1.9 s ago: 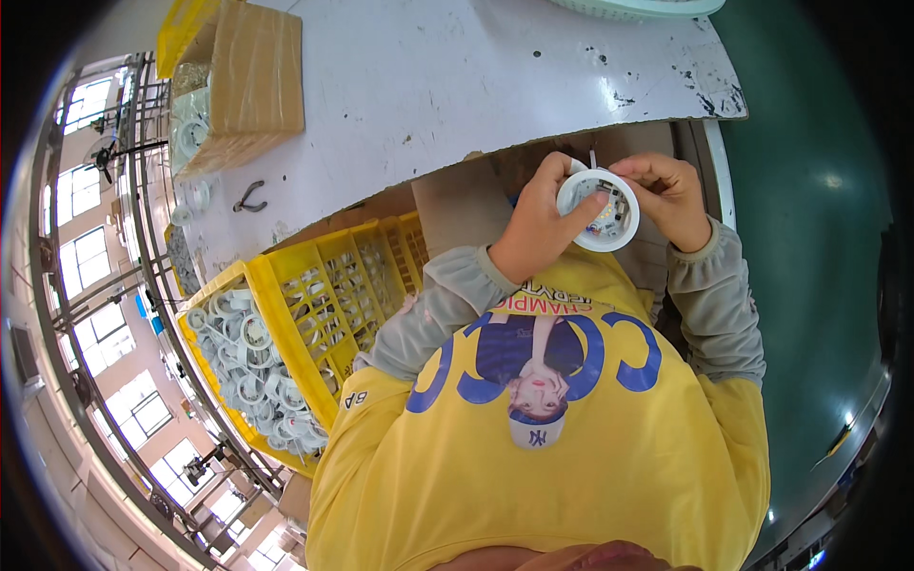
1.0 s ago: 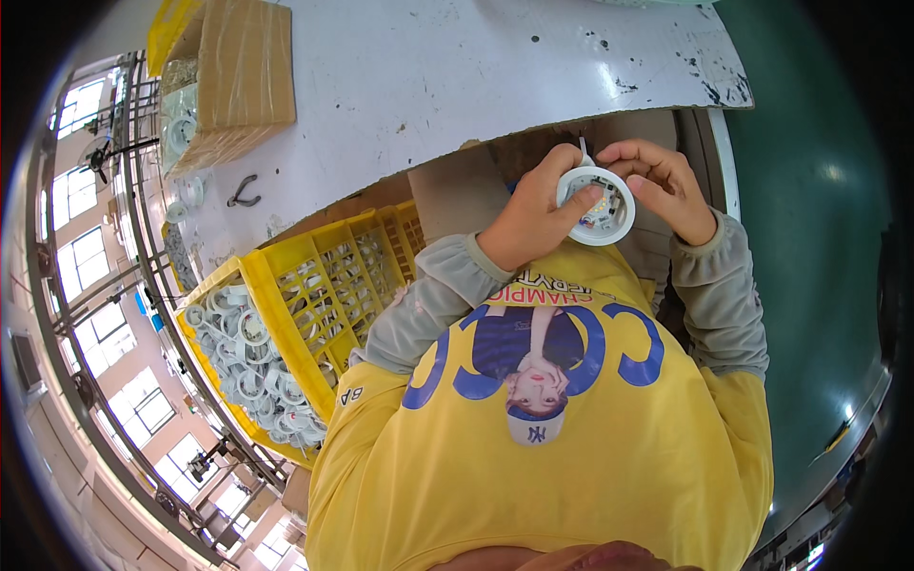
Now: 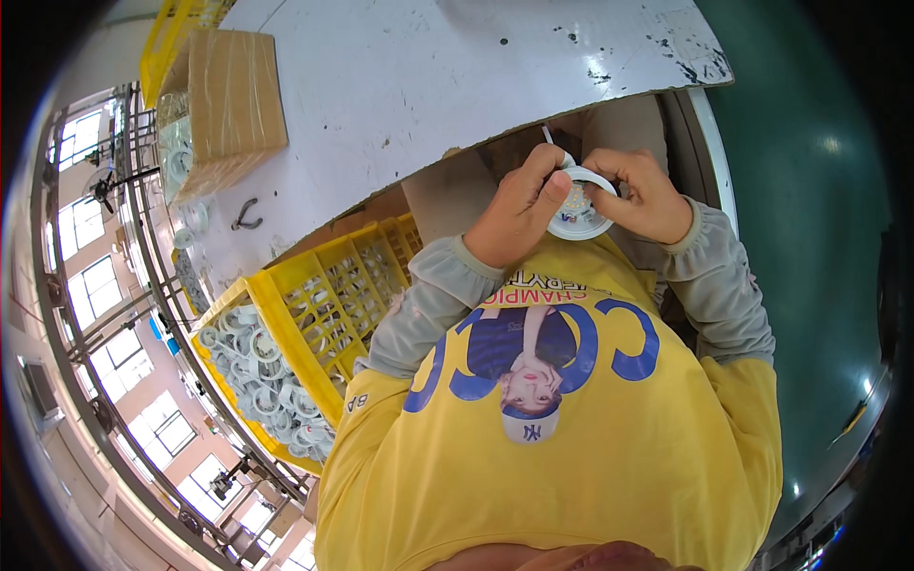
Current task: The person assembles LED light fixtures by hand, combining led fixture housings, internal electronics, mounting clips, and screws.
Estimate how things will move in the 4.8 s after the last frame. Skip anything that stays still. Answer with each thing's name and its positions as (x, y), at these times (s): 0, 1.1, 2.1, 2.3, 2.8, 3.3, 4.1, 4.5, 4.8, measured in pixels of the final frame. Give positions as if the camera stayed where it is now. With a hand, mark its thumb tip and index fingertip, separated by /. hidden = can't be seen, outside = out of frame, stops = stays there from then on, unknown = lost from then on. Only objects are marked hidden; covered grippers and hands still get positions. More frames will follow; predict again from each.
left hand: (573, 183)/(569, 172) (564, 163)/(564, 179) (573, 173)/(569, 182) (574, 176)/(569, 183) (572, 173)/(569, 181) (573, 176)/(570, 182) (568, 168)/(571, 182) stops
right hand: (592, 192)/(591, 186) (584, 191)/(586, 194) (593, 186)/(597, 185) (593, 187)/(597, 186) (591, 184)/(594, 184) (593, 185)/(593, 183) (608, 172)/(600, 185) (603, 162)/(594, 186) (608, 171)/(597, 190)

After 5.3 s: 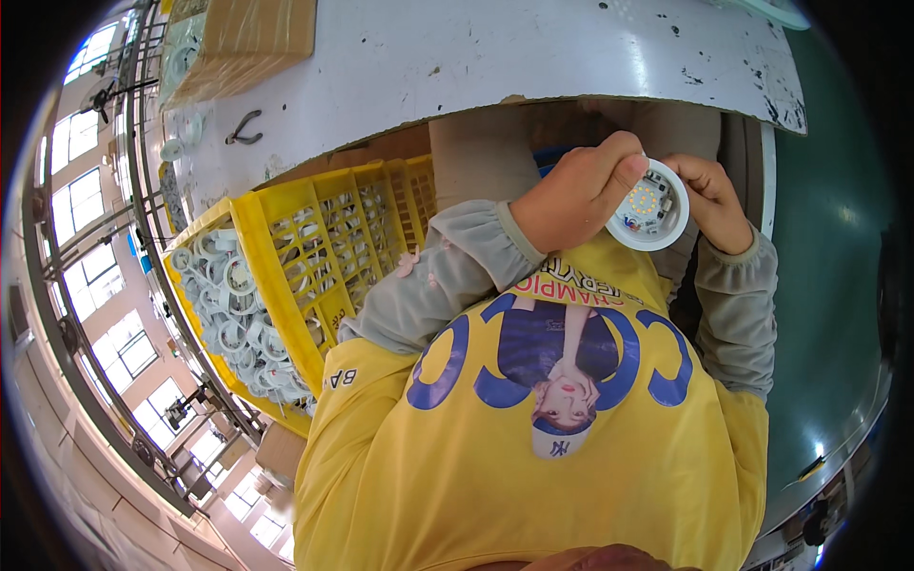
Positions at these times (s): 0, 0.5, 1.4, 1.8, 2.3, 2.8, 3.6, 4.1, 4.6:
white round LED fixture housing: (647, 204) (647, 202) (646, 202) (642, 199) (640, 202) (661, 187) hidden hidden hidden
left hand: (642, 164)/(634, 173) (640, 171)/(634, 171) (640, 178)/(632, 174) (635, 172)/(630, 172) (637, 178)/(625, 176) (584, 144)/(610, 137) (552, 169)/(557, 169) (542, 166)/(551, 169) (560, 169)/(566, 175)
right hand: (666, 181)/(647, 182) (661, 189)/(652, 185) (654, 190)/(648, 183) (650, 184)/(644, 182) (646, 187)/(645, 188) (680, 177)/(665, 168) unknown

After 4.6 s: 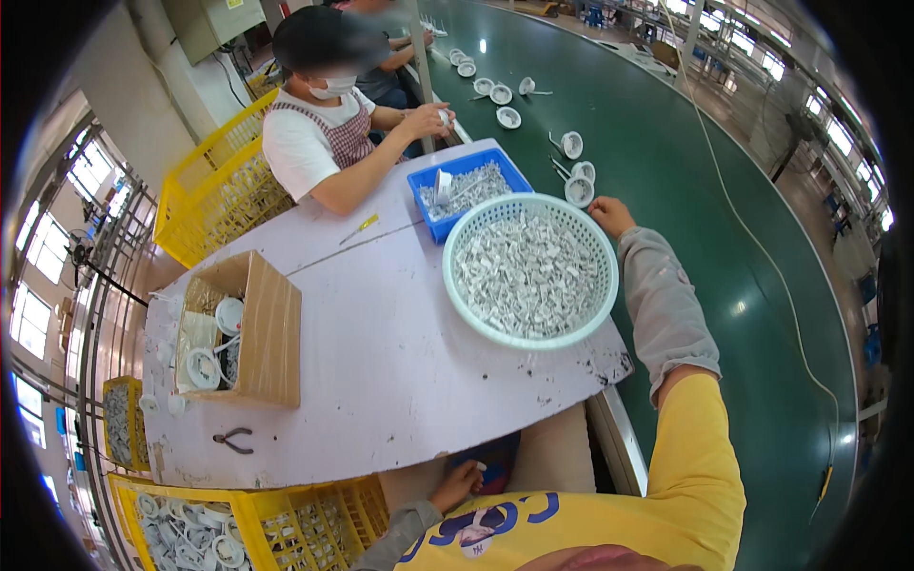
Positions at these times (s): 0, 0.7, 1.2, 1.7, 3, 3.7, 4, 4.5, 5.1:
white round LED fixture housing: (578, 191) (595, 199) (611, 450) (575, 471) (536, 466) (494, 478) (516, 480) (533, 479) (541, 495)
small white mounting clip: hidden hidden hidden hidden hidden hidden (557, 434) (581, 457) (547, 461)
left hand: (477, 471)/(483, 473) (487, 463)/(488, 468) (516, 459)/(520, 460) (553, 487)/(556, 460) (522, 453)/(526, 435) (509, 483)/(520, 449) (520, 475)/(524, 453) (532, 471)/(533, 449) (543, 483)/(546, 475)
right hand: (594, 211)/(592, 212) (602, 202)/(601, 200) (620, 435)/(612, 418) (588, 458)/(584, 441) (539, 291)/(543, 286) (538, 308)/(542, 295) (569, 443)/(565, 434) (588, 460)/(591, 451) (557, 465)/(544, 456)

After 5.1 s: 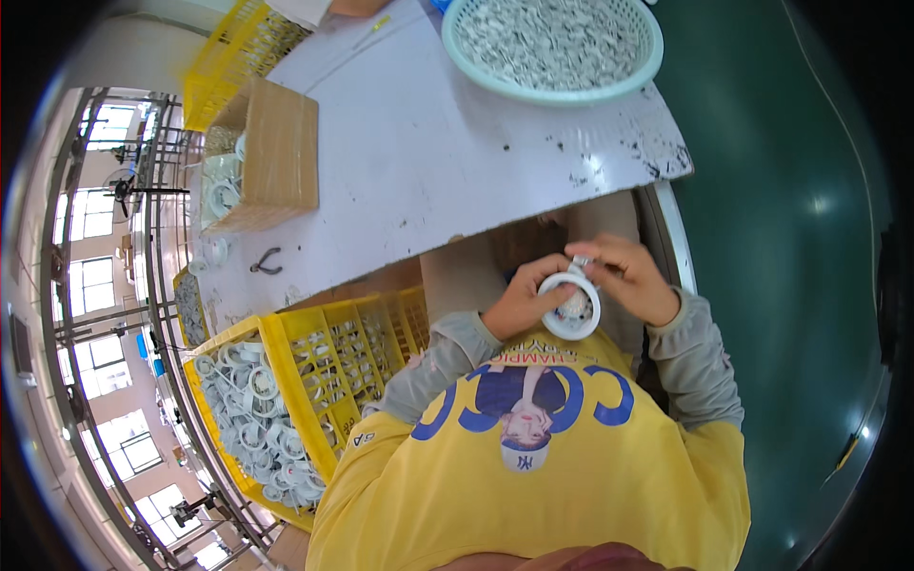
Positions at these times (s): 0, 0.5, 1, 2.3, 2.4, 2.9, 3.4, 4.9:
white round LED fixture housing: (568, 305) (560, 285) (565, 282) (573, 297) (572, 296) (570, 295) (575, 285) (574, 296)
left hand: (575, 292)/(580, 283) (561, 270)/(565, 263) (563, 274)/(562, 264) (575, 292)/(572, 277) (575, 290)/(573, 280) (572, 288)/(571, 275) (571, 270)/(569, 264) (570, 270)/(570, 280)
right hand: (593, 270)/(576, 253) (591, 277)/(589, 263) (592, 254)/(587, 249) (592, 275)/(585, 276) (593, 271)/(584, 274) (579, 289)/(577, 281) (582, 276)/(581, 270) (582, 286)/(582, 281)

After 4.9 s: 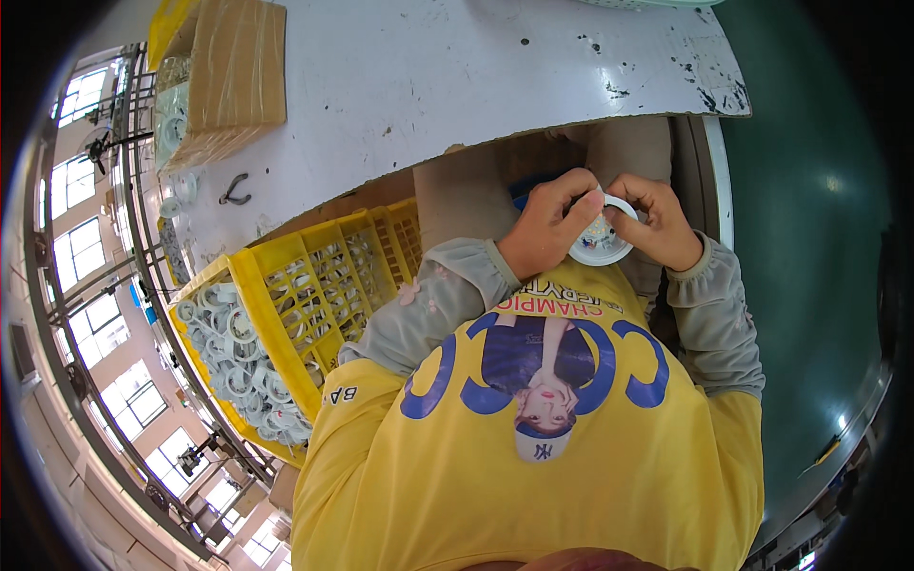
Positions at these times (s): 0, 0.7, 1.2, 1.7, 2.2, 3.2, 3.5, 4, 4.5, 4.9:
white round LED fixture housing: (600, 230) (598, 220) (574, 215) (583, 236) (590, 239) (579, 191) (571, 199) (503, 170) (453, 167) (207, 348)
left hand: (599, 198)/(596, 210) (595, 193)/(589, 198) (565, 184)/(574, 188) (576, 198)/(586, 203) (586, 204)/(600, 211) (564, 156)/(582, 168) (556, 163)/(572, 177) (521, 159)/(543, 151) (471, 159)/(478, 143) (221, 353)/(219, 341)
right hand: (610, 219)/(610, 213) (606, 209)/(607, 205) (617, 204)/(605, 168) (610, 212)/(595, 190) (615, 219)/(599, 198) (604, 201)/(600, 177) (595, 214)/(598, 195) (731, 141)/(711, 138) (697, 141)/(678, 142) (693, 120)/(676, 128)

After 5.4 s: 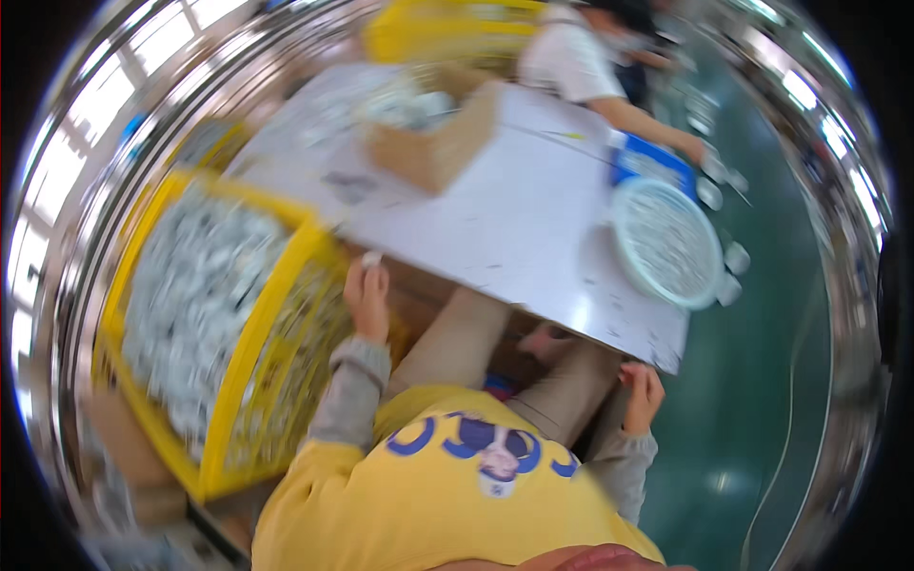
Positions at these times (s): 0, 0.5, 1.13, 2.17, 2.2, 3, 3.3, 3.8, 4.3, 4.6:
white round LED fixture housing: (728, 290) (728, 290) (747, 334) (596, 357) (591, 355) (549, 307) (565, 339) (569, 353) stops
small white mounting clip: hidden hidden hidden hidden hidden hidden hidden (658, 264) (648, 291) (612, 340)
left hand: (375, 268)/(382, 267) (527, 350)/(532, 349) (569, 367)/(571, 371) (581, 364)/(589, 345) (576, 357)/(583, 343) (555, 310)/(565, 321) (570, 327)/(571, 343) (571, 340)/(569, 352) (572, 351)/(573, 351) (570, 353)/(573, 350)
right hand: (641, 368)/(629, 370) (719, 318)/(741, 306) (736, 333)/(752, 329) (583, 379)/(628, 337) (582, 379)/(626, 335) (665, 273)/(671, 275) (661, 274)/(667, 266) (659, 269)/(661, 266) (656, 303)/(660, 292) (619, 351)/(622, 348)

